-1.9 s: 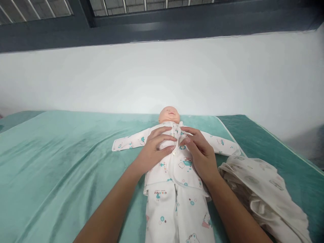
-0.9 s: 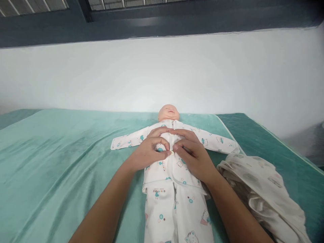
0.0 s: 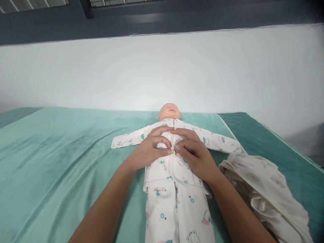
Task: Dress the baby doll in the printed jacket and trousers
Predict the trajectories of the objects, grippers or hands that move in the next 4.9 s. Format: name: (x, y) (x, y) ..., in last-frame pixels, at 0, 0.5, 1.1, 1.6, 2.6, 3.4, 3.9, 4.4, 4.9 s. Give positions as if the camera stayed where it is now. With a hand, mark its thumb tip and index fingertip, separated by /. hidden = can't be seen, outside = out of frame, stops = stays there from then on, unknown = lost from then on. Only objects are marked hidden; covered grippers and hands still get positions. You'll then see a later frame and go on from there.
white printed baby jacket: (174, 159) (174, 160) (174, 159) (177, 158) (172, 154) (141, 160) (142, 161) (140, 158) (140, 162)
left hand: (175, 152)/(172, 153) (172, 151)/(171, 153) (175, 152)/(178, 152) (174, 153)/(173, 153) (157, 134)/(154, 138) (143, 131)/(146, 127) (147, 130)/(154, 125) (140, 131)/(145, 129) (140, 133)/(141, 136)
right hand: (176, 147)/(176, 155) (176, 148)/(174, 156) (179, 142)/(179, 150) (204, 136)/(204, 135) (169, 131)/(178, 135) (187, 129)/(182, 126) (193, 129)/(186, 126) (197, 126)/(194, 124) (146, 135)/(146, 132)

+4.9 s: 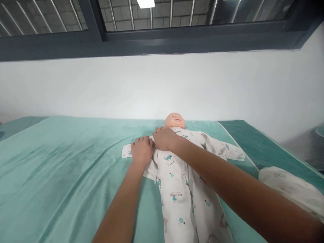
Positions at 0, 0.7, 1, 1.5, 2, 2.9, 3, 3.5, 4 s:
baby doll with white cloth body: (179, 151) (187, 155) (194, 158) (198, 158) (187, 161) (187, 152) (187, 152) (175, 143) (173, 142)
white printed baby jacket: (151, 169) (150, 177) (155, 177) (158, 176) (155, 178) (226, 171) (227, 171) (232, 170) (234, 169)
left hand: (151, 140)/(151, 143) (146, 143)/(147, 142) (144, 148)/(147, 145) (143, 153)/(147, 145) (153, 150)/(153, 141) (159, 144)/(166, 133) (181, 136)/(187, 130) (206, 146)/(206, 144) (200, 143)/(203, 140)
right hand: (156, 142)/(156, 139) (162, 144)/(160, 140) (170, 139)/(168, 135) (173, 137)/(170, 133) (160, 147)/(159, 143) (215, 140)/(212, 135) (214, 140)/(211, 137) (213, 138)/(209, 138) (218, 138)/(212, 139)

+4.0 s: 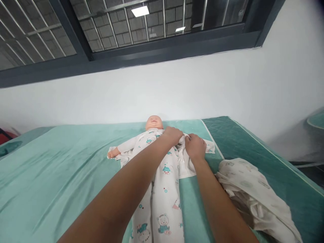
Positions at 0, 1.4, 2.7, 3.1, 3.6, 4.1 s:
baby doll with white cloth body: (153, 142) (146, 146) (141, 149) stops
white printed baby jacket: (185, 162) (182, 160) (178, 159) stops
white printed baby trousers: (161, 189) (161, 189) (161, 189) (148, 188) (149, 199) (151, 195)
left hand: (175, 142)/(179, 139) (168, 136)/(174, 133) (137, 141)/(138, 137) (141, 147)/(138, 146) (140, 149)/(138, 150) (138, 143)/(140, 141)
right hand: (190, 137)/(187, 138) (193, 138)/(190, 137) (167, 141)/(166, 136) (146, 139)/(149, 137) (156, 147)/(163, 158) (160, 151)/(170, 157)

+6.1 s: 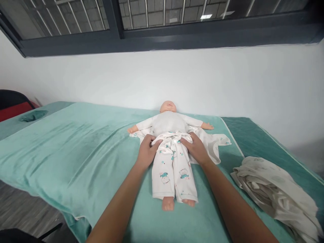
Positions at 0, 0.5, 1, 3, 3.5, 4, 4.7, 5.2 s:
white printed baby trousers: (173, 167) (173, 169) (172, 172) (174, 172) (173, 172) (173, 171) (177, 175) (178, 176)
left hand: (160, 140)/(156, 144) (160, 149)/(160, 151) (158, 147)/(158, 150) unknown
right hand: (181, 138)/(184, 139) (183, 139)/(191, 147) (181, 156)/(194, 164) (187, 154)/(192, 162) (187, 154)/(192, 162) (187, 154)/(191, 162) (186, 154)/(190, 161) (189, 163)/(195, 172)

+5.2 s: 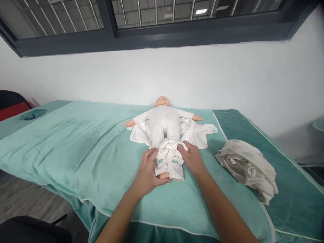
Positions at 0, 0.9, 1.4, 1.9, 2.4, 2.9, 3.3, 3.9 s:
white printed baby trousers: (170, 159) (169, 160) (176, 187) (169, 165) (157, 180) (173, 163) (171, 153) (161, 141)
left hand: (171, 182)/(159, 149) (162, 175)/(157, 157) (139, 189)/(148, 183) (138, 210)/(151, 167) unknown
right hand: (177, 146)/(183, 154) (176, 176)/(177, 167) (186, 218)/(185, 204) (134, 169)/(162, 148) unknown

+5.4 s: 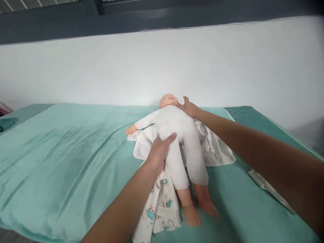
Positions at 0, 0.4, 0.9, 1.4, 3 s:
baby doll with white cloth body: (176, 131) (150, 125) (108, 129) (105, 131) (105, 131)
white printed baby jacket: (209, 146) (209, 146) (209, 146) (209, 146) (140, 194)
white printed baby trousers: (159, 202) (159, 202) (159, 202) (159, 202) outside
left hand: (178, 134)/(176, 133) (139, 121)/(145, 125) (94, 132)/(102, 134) (87, 142)/(84, 137) outside/(140, 235)
right hand: (175, 103)/(185, 98) (151, 97)/(161, 96) (110, 105)/(116, 101) (161, 117)/(168, 123) outside/(131, 238)

